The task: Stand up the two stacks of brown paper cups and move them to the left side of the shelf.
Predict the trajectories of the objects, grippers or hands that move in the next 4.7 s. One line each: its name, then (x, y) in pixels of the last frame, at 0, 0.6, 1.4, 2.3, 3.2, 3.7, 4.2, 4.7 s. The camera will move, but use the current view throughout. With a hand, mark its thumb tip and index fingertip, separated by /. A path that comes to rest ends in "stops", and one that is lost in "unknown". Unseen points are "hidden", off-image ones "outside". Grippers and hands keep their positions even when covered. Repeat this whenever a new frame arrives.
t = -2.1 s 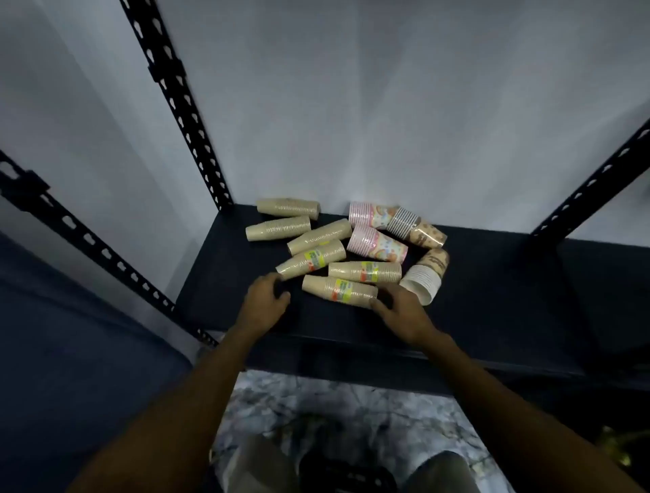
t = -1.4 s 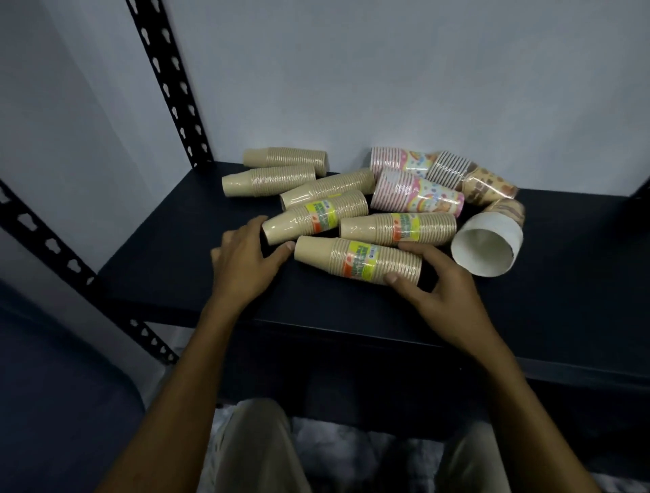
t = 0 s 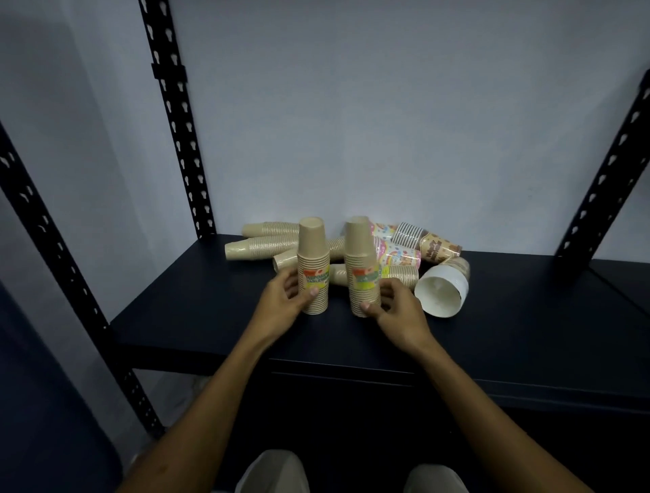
stack of brown paper cups: (313, 266) (311, 265) (321, 265) (321, 262) (179, 252) (194, 237) stops
stack of brown paper cups: (362, 267) (358, 265) (353, 266) (352, 265) (209, 248) (224, 232) stops
left hand: (319, 290)/(309, 264) (319, 299)/(307, 273) (324, 299)/(315, 277) (325, 298)/(313, 275) (189, 280)/(177, 270) (201, 263)/(189, 251) stops
right hand: (360, 306)/(371, 287) (349, 299)/(364, 278) (351, 299)/(357, 276) (348, 298)/(358, 279) (212, 277)/(219, 261) (225, 258)/(235, 243) (223, 260)/(227, 244) (221, 260)/(229, 244)

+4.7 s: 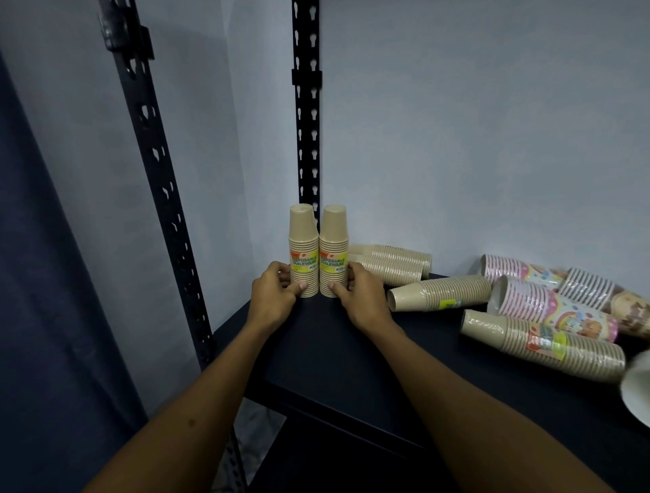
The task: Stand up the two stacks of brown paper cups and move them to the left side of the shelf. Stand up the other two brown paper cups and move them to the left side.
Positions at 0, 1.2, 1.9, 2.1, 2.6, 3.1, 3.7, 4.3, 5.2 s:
stack of brown paper cups: (439, 294) (439, 294) (439, 294) (456, 304) (448, 307) (480, 298) (480, 296) (484, 300) (478, 298)
stack of brown paper cups: (543, 345) (543, 345) (543, 345) (521, 340) (532, 324) (522, 304) (511, 298) (503, 297) (500, 296)
left hand: (305, 281)/(293, 269) (318, 310)/(320, 307) (415, 320)/(378, 287) (407, 309)/(387, 289) (395, 283)/(388, 268) (471, 269)/(462, 229) (468, 340)/(454, 299) (466, 341)/(447, 307) (465, 340)/(444, 305)
right hand: (329, 282)/(338, 264) (366, 324)/(366, 317) (562, 389)/(559, 349) (568, 391)/(564, 353) (551, 368)/(575, 329) (497, 327)/(541, 323) (493, 339)/(527, 316) (499, 339)/(519, 312) (496, 341)/(515, 313)

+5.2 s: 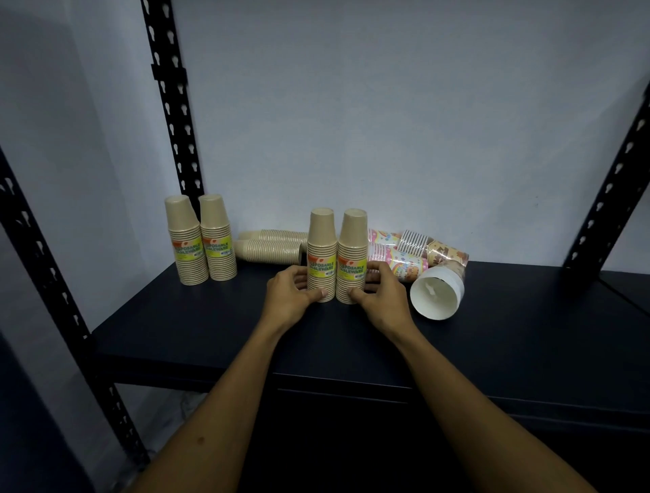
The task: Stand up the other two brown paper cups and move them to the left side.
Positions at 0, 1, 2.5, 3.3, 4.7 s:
stack of brown paper cups: (321, 255) (253, 264) (184, 256) stops
stack of brown paper cups: (351, 256) (284, 261) (217, 251) stops
left hand: (328, 293)/(313, 270) (264, 305)/(248, 282) (198, 296)/(178, 274) (191, 291)/(181, 277) (174, 302)/(175, 310)
right hand: (348, 289)/(360, 266) (286, 295)/(298, 272) (222, 286)/(232, 263) (225, 284)/(234, 266) (239, 287)/(246, 272)

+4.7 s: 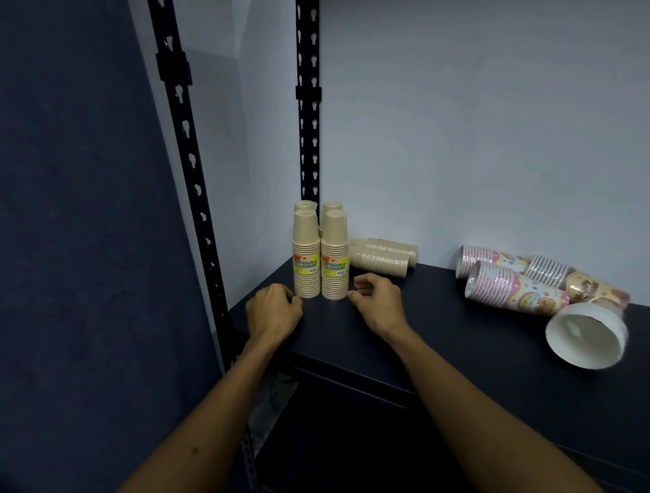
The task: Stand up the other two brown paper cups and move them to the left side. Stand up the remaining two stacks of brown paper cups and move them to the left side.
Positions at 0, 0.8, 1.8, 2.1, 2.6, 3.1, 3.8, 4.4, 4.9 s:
stack of brown paper cups: (385, 249) (385, 249) (385, 249) (385, 249) (394, 258) (431, 242) (439, 256) (435, 263) (429, 264)
left hand: (293, 296)/(293, 304) (387, 298)/(376, 299) (402, 274)/(367, 250) (400, 283)/(354, 248) (389, 289)/(372, 266) (400, 289)/(378, 269) (405, 292)/(378, 271) (390, 297)/(374, 258) (409, 299)/(380, 269)
right hand: (349, 291)/(356, 278) (426, 285)/(428, 276) (451, 278)/(451, 268) (442, 277)/(442, 267) (400, 272)/(408, 248) (432, 275)/(456, 268) (419, 289)/(447, 277) (423, 295)/(433, 264) (417, 299)/(425, 268)

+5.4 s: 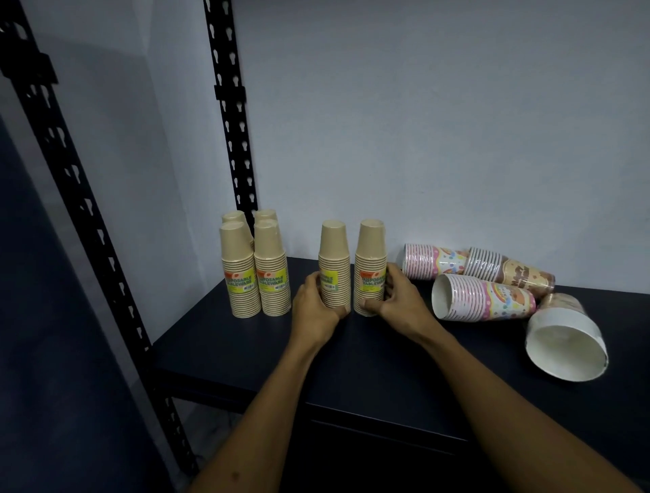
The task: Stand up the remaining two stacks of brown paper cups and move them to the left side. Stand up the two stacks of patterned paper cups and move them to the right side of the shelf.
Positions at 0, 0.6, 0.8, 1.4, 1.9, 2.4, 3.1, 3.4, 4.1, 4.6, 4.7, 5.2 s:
stack of brown paper cups: (334, 267) (335, 266) (335, 266) (332, 266) (326, 277) (259, 294) (234, 291) stops
stack of brown paper cups: (370, 267) (370, 267) (368, 267) (364, 266) (359, 277) (291, 291) (268, 289) (267, 290) (269, 287) (269, 288) (278, 295) (278, 295)
left hand: (354, 311)/(326, 274) (340, 308)/(330, 276) (341, 304)/(330, 274) (341, 302)/(326, 276) (336, 316)/(322, 291) (270, 337)/(255, 305) (246, 338)/(225, 303) (242, 338)/(228, 312) (243, 335)/(227, 311) (237, 335)/(218, 311) (228, 337)/(218, 323) (374, 335)/(372, 327)
right hand: (358, 306)/(366, 271) (357, 303)/(369, 267) (363, 297)/(367, 267) (357, 294)/(368, 264) (352, 307)/(363, 273) (287, 320)/(298, 284) (270, 329)/(281, 291) (274, 328)/(282, 300) (276, 323)/(286, 306) (278, 323)/(289, 306) (283, 324)/(294, 307) (431, 359)/(434, 345)

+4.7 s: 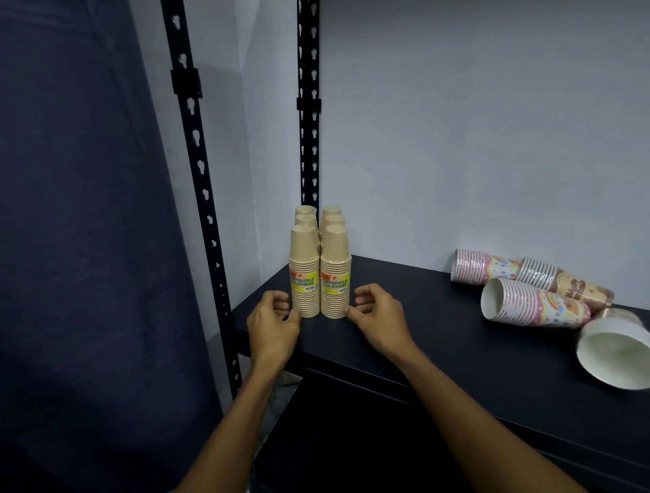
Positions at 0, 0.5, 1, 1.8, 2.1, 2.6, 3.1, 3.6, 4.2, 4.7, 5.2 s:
stack of pink patterned paper cups: (535, 306) (535, 306) (540, 305) (543, 291) (562, 300) (579, 300) (580, 300) (628, 310) outside stops
stack of tan Happy Birthday paper cups: (613, 349) (613, 349) (613, 349) (645, 320) (644, 321) outside outside outside outside stops
left hand: (297, 310)/(289, 298) (427, 323)/(426, 316) (538, 313)/(514, 268) (549, 312)/(525, 294) (569, 329)/(544, 308) (576, 324)/(560, 295) (577, 322)/(565, 296) (634, 341)/(613, 306) outside outside outside
right hand: (344, 306)/(353, 292) (480, 349)/(485, 337) outside (635, 342)/outside (634, 349)/outside (640, 349)/outside (642, 352)/outside outside outside outside outside

